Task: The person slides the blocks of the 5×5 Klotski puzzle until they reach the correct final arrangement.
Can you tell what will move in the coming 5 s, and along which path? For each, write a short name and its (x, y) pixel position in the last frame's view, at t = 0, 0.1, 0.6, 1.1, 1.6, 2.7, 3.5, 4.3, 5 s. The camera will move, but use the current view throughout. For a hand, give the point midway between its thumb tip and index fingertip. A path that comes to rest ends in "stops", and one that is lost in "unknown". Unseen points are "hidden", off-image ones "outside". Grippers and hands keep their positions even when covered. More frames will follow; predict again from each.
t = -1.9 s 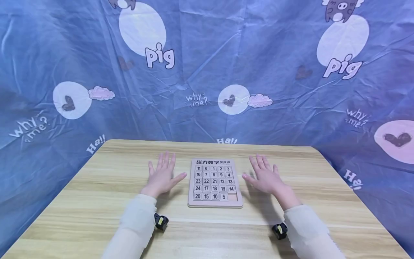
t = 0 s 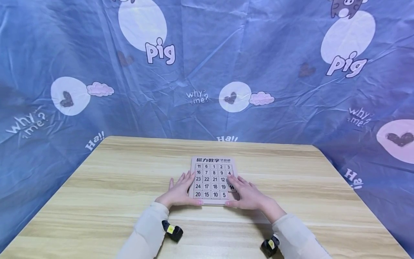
number tile 12: (223, 180) (223, 180) (223, 180) (223, 180) (223, 180) (223, 180) (231, 180) stops
number tile 21: (215, 179) (215, 179) (215, 179) (215, 179) (215, 179) (215, 179) (223, 179) stops
number tile 22: (206, 179) (206, 179) (206, 179) (206, 179) (206, 179) hidden (215, 179) stops
number tile 23: (199, 179) (199, 179) (199, 179) (199, 179) (199, 179) (199, 179) (207, 180) stops
right hand: (230, 191) (231, 191) (231, 191) (232, 192) (232, 193) (198, 196) (206, 198) (198, 214) (198, 208)

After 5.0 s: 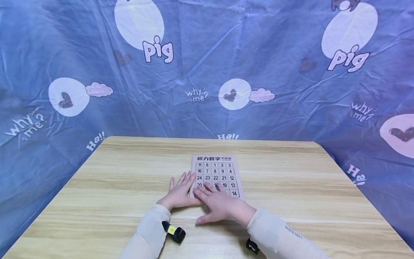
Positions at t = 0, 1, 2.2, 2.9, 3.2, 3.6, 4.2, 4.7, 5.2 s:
number tile 14: (234, 194) (234, 194) (225, 193) stops
right hand: (198, 207) (242, 212) (232, 208) unknown

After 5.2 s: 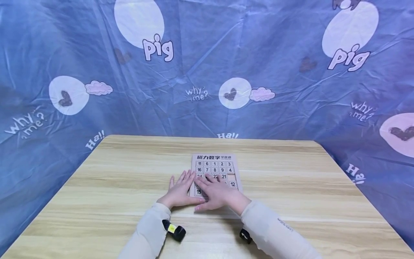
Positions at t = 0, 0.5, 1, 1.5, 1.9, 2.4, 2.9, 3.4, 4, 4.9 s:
number tile 13: hidden hidden hidden (234, 193) (234, 193) (234, 193) (234, 193) (233, 192) (232, 192) (225, 192)
number tile 14: (225, 192) (225, 192) (225, 192) (225, 192) (225, 192) (225, 192) (225, 192) (225, 192) (222, 192) (216, 192)
number tile 22: (215, 176) (222, 177) stops
number tile 10: (208, 192) (208, 192) (208, 192) (208, 192) (208, 192) (208, 192) (208, 192) (208, 192) (206, 192) (199, 192)
number tile 5: (216, 192) (216, 192) (216, 192) (216, 192) (216, 192) (216, 192) (216, 192) (216, 192) (214, 192) (208, 192)
right hand: (197, 195) (205, 195) (207, 195) (202, 214) unknown

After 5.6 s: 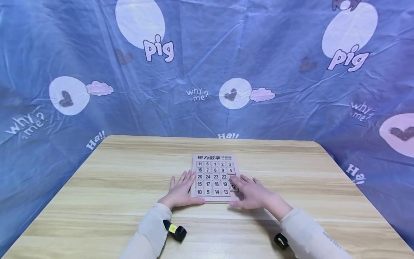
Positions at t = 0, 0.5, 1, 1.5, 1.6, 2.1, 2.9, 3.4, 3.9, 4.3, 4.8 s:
number tile 10: (199, 192) (199, 192) (199, 192) (199, 192) (199, 192) (199, 192) (199, 192) (199, 192) (200, 189) (199, 186) (199, 184)
right hand: (235, 191) (235, 197) (226, 195) (198, 194) stops

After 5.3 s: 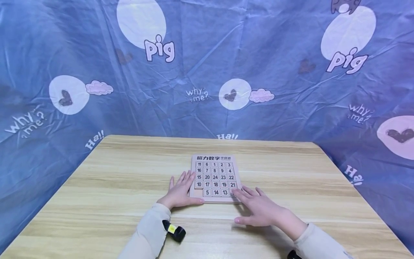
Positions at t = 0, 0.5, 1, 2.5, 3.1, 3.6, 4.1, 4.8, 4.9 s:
number tile 13: (225, 193) (219, 192) stops
number tile 14: (216, 192) (211, 192) stops
number tile 12: (234, 193) (228, 193) stops
number tile 5: (208, 192) (202, 192) stops
right hand: (238, 207) (230, 209) (229, 204) (233, 198) (208, 193) unknown

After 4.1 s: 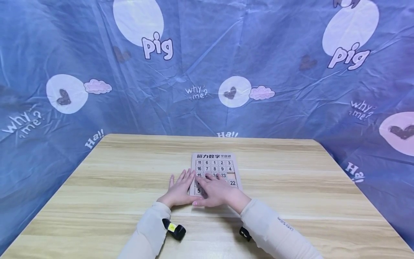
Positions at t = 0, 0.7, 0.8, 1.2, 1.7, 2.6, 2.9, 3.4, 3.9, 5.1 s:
number tile 21: hidden hidden hidden hidden hidden (234, 191) (234, 191) (234, 191) (234, 191) (225, 191)

